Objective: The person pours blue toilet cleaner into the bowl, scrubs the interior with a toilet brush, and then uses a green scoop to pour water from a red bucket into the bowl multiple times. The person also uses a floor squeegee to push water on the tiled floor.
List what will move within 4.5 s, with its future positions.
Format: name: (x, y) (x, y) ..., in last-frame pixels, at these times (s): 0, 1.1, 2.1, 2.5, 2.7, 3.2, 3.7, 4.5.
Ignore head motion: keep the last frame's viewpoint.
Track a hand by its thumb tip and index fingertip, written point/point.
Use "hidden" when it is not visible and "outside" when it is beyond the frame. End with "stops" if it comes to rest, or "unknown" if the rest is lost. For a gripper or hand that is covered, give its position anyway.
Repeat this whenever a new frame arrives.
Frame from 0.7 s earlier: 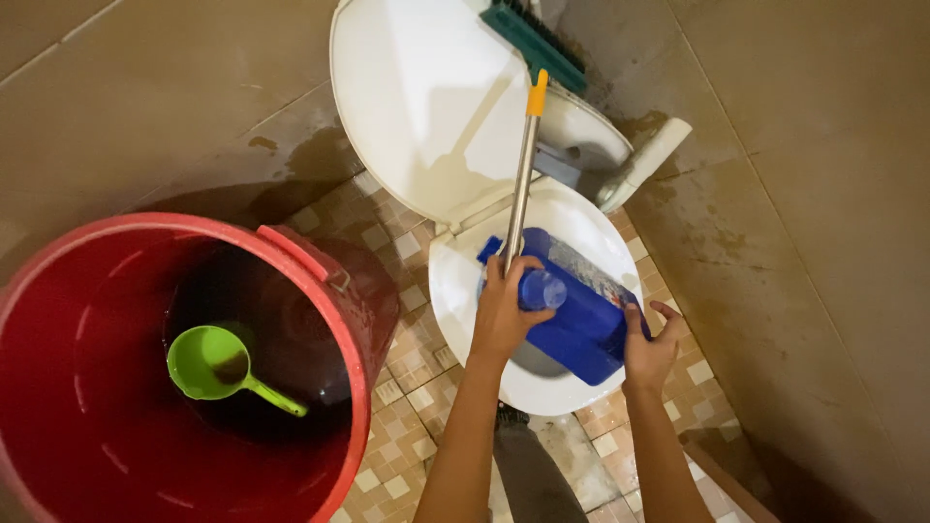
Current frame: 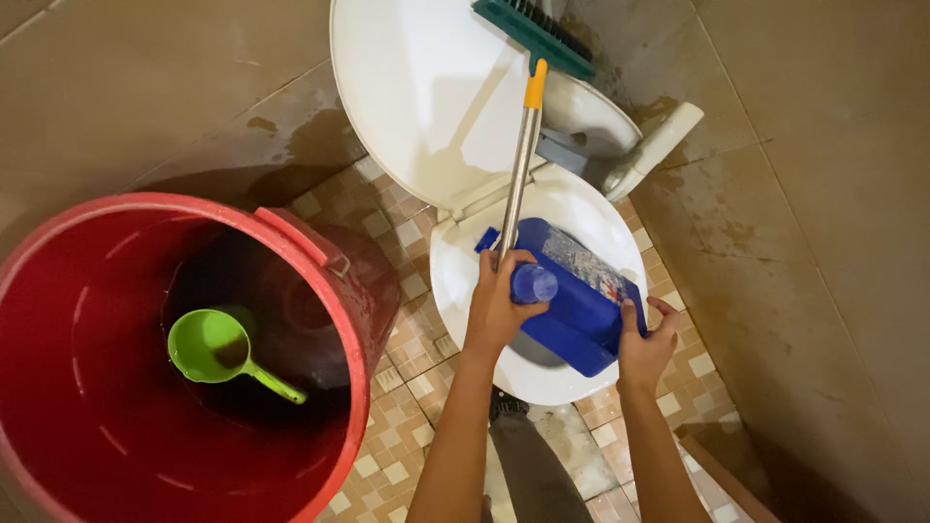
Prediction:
blue toilet cleaner jug: (571, 299) (564, 297) (562, 297) (567, 295) (565, 294) (520, 256) (574, 343) (680, 462)
long-handled green scrub brush: (513, 215) (508, 217) (500, 218) (498, 219) (499, 220) (573, 239) (708, 358) (798, 455)
blue jug cap: (533, 285) (519, 285) (507, 283) (504, 285) (507, 286) (561, 314) (653, 443) outside
left hand: (549, 309)/(531, 261) (541, 300)/(517, 261) (533, 297)/(508, 262) (531, 297)/(505, 262) (534, 298)/(507, 265) (570, 344)/(560, 282) (668, 496)/(670, 413) outside/(746, 474)
right hand: (628, 303)/(651, 303) (613, 303)/(638, 304) (606, 303)/(640, 295) (608, 299)/(647, 285) (608, 298)/(646, 285) (612, 323)/(626, 312) (640, 437)/(648, 410) outside

